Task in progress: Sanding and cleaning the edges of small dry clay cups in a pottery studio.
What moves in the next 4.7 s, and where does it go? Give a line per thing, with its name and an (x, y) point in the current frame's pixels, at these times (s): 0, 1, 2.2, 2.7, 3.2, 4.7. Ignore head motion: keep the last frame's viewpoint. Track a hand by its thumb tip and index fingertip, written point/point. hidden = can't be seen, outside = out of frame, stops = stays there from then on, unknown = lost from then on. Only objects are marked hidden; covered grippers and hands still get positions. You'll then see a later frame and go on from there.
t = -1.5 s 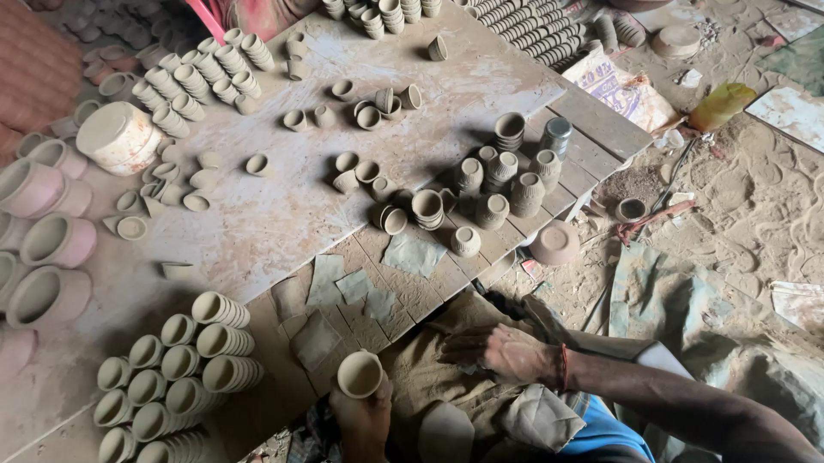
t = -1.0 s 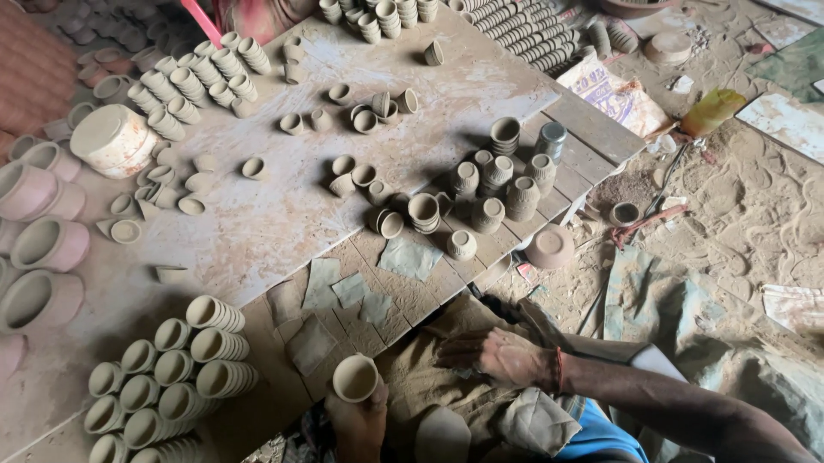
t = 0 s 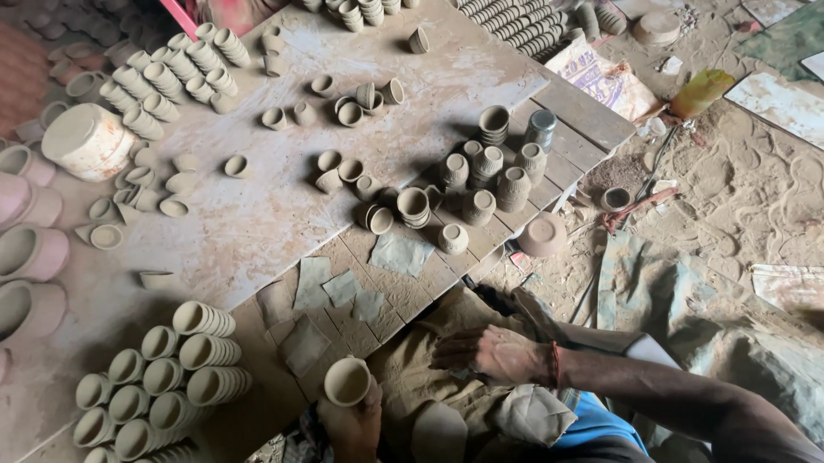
small clay cup: (346, 382) (346, 379) (339, 359) (349, 356) (334, 365) (342, 378)
small sandpaper piece: hidden hidden hidden hidden (371, 358) (388, 349)
left hand: (326, 377)/(351, 359) (330, 370)/(354, 355) (315, 345)/(338, 329) (327, 341)/(347, 323) (325, 349)/(347, 339) (345, 356)/(346, 342)
right hand: (486, 381)/(462, 363) (472, 367)/(436, 353) (431, 331)/(413, 317) (373, 359)/(345, 363) (371, 365)/(368, 373) (382, 328)/(373, 336)

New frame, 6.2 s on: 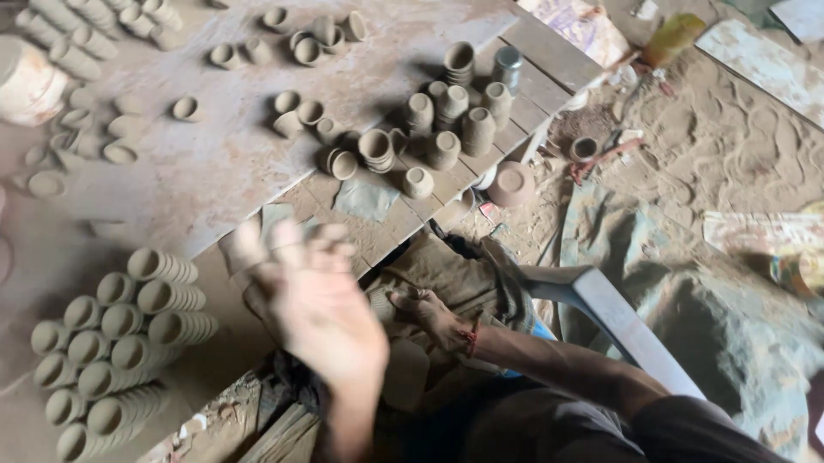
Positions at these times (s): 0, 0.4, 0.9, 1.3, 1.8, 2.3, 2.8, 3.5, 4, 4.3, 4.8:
small clay cup: (381, 304) (381, 304) (381, 304) (381, 304) (381, 304) (381, 304) (381, 304) (381, 304) (367, 307) (350, 306) (336, 318)
small sandpaper piece: hidden hidden hidden hidden hidden hidden hidden hidden (397, 294) (386, 296) (357, 305)
left hand: (287, 264)/(272, 233) (513, 326)/(512, 305) (570, 281)/(574, 271) (549, 284)/(550, 265) (425, 276)/(424, 259) (547, 291)/(547, 251) (593, 297)/(602, 244) (390, 183)/(420, 151) (374, 295)/(354, 277) (333, 291)/(343, 286) (300, 308)/(329, 289)
right hand: (393, 295)/(395, 304) (420, 289)/(414, 290) (415, 297)/(407, 296) (413, 302)/(404, 301) (415, 294)/(404, 293) (414, 294)/(402, 293) (415, 284)/(405, 279) (424, 274)/(414, 272) (386, 303)/(379, 302) (376, 304)/(370, 304) (372, 311)/(346, 303)

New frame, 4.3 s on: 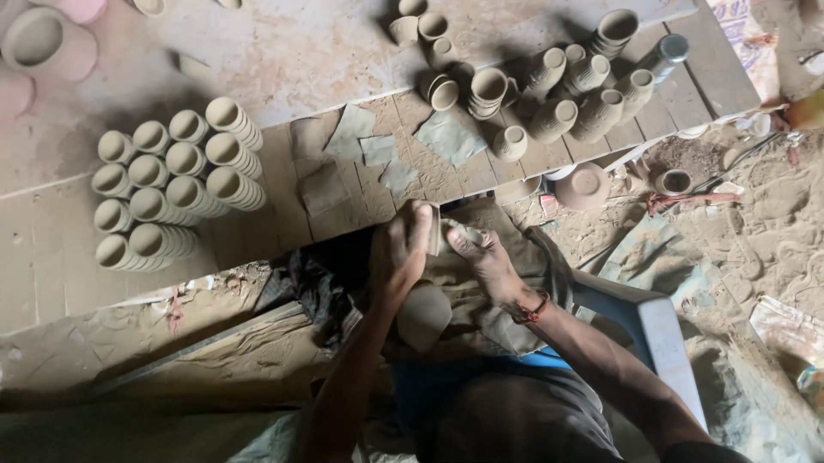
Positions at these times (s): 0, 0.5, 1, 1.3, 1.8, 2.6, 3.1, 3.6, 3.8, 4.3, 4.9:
small clay cup: (429, 230) (408, 236) (406, 239) (403, 231) (404, 236) (410, 230) (408, 227) (408, 232) (406, 234) (413, 249) (399, 231)
small sandpaper piece: (466, 234) (453, 233) (435, 235) (428, 236) hidden hidden hidden (426, 235) (430, 240) (439, 250) (451, 217)
left hand: (423, 209)/(427, 208) (377, 213)/(412, 205) (387, 212)/(408, 216) (381, 212)/(405, 209) (382, 209)/(404, 215) (389, 206)/(410, 212) (387, 212)/(407, 211) (399, 220)/(407, 209) (390, 211)/(411, 213) (411, 234)/(416, 226) (371, 206)/(393, 206)
right hand: (454, 238)/(445, 235) (467, 245)/(441, 226) (421, 268)/(402, 253) (422, 248)/(430, 266) (419, 268)/(406, 257) (433, 269)/(405, 246) (419, 261)/(417, 257) (417, 236)/(410, 242) (428, 261)/(413, 251) (444, 226)/(426, 232) (463, 228)/(440, 212)

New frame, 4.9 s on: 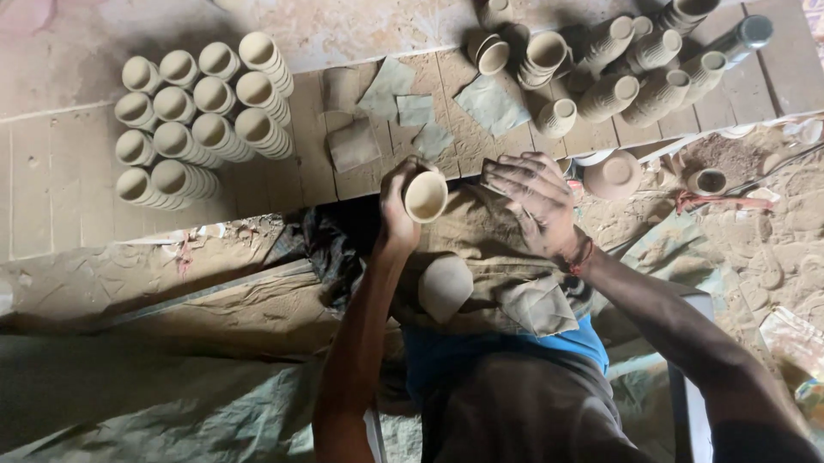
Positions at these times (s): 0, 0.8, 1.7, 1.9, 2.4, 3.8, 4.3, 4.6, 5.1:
small clay cup: (425, 197) (441, 210) (416, 183) (414, 186) (437, 204) (439, 200) (441, 200) (444, 202) (437, 206)
small sandpaper piece: (493, 190) (463, 216) (488, 185) (482, 181) (489, 193) (459, 212) (460, 205) (473, 200) (500, 188)
left hand: (401, 168)/(425, 170) (441, 191)/(450, 179) (400, 164)/(421, 162) (387, 167)/(418, 163) (423, 187)/(440, 178) (426, 178)/(442, 172) (438, 185)/(444, 175) (430, 174)/(450, 179) (422, 172)/(442, 181)
right hand: (504, 204)/(482, 183) (455, 222)/(449, 221) (508, 175)/(494, 175) (495, 180)/(493, 197) (499, 199)/(487, 181) (472, 211)/(458, 203) (460, 214)/(452, 218) (466, 234)/(450, 221) (516, 190)/(499, 173)

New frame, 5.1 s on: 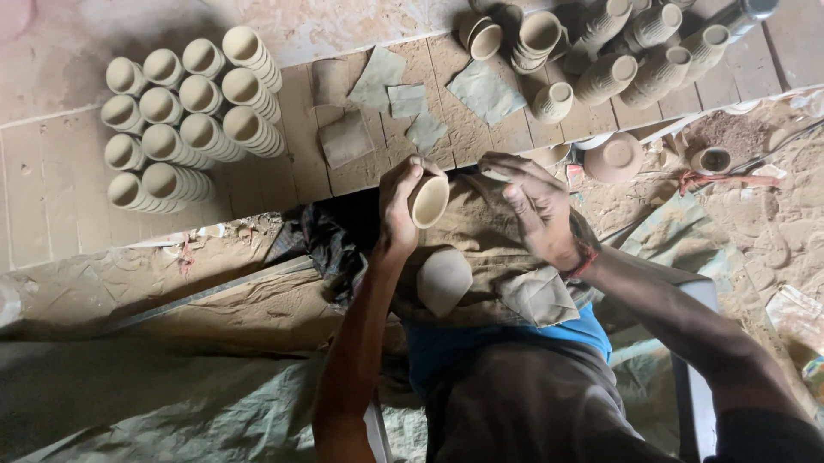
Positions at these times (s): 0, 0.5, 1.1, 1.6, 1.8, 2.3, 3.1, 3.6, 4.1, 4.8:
small clay cup: (429, 201) (430, 199) (429, 196) (437, 187) (439, 187) (434, 181) (386, 172) (402, 177) (418, 194) (434, 186)
small sandpaper piece: (492, 181) hidden hidden hidden hidden hidden (480, 178) (469, 196) (475, 195) hidden
left hand: (411, 166)/(433, 174) (420, 173)/(440, 177) (411, 165)/(432, 172) (420, 170)/(437, 160) (417, 158)/(442, 166) (416, 166)/(440, 159) (358, 152)/(390, 142) (375, 148)/(417, 151) (389, 163)/(427, 165) (414, 179)/(437, 154)
right hand: (508, 184)/(491, 166) (457, 220)/(432, 217) (445, 219)/(434, 224) (444, 205)/(443, 211) (439, 219)/(437, 202) (457, 203)/(444, 201) (500, 173)/(490, 179) (477, 212)/(466, 188) (482, 209)/(472, 184) (468, 210)/(459, 188)

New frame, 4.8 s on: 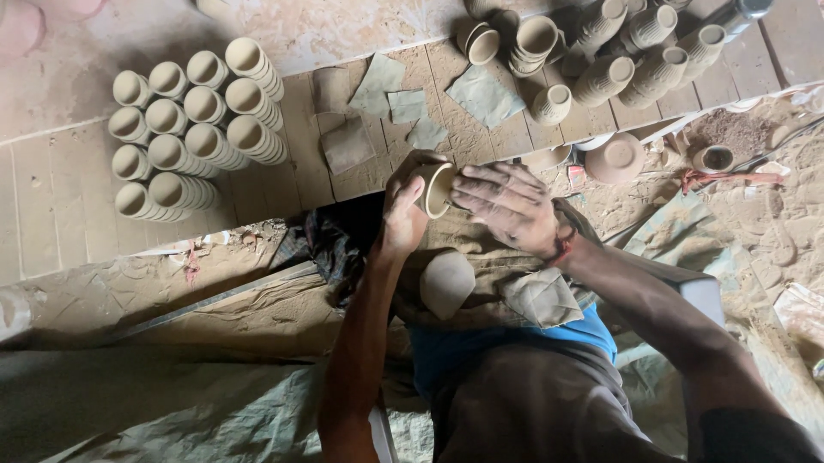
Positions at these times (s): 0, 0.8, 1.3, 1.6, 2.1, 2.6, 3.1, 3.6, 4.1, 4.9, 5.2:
small clay cup: (435, 189) (426, 191) (420, 182) (414, 184) (419, 184) (417, 177) (425, 182) (407, 185) (418, 188) (418, 179) (414, 181)
left hand: (416, 182)/(438, 157) (407, 167)/(434, 169) (393, 162)/(423, 161) (385, 157)/(408, 156) (384, 163)/(424, 162) (391, 153)/(414, 154) (395, 154)/(421, 155) (379, 158)/(402, 156) (385, 159)/(411, 158) (394, 153)/(418, 155) (387, 164)/(419, 161)
right hand: (470, 212)/(460, 191) (450, 227)/(437, 208) (463, 207)/(448, 203) (476, 195)/(458, 178) (433, 231)/(419, 215) (454, 213)/(421, 203) (447, 200)/(420, 189) (465, 195)/(446, 190) (450, 203)/(427, 190) (454, 213)/(428, 197) (458, 208)/(431, 211)

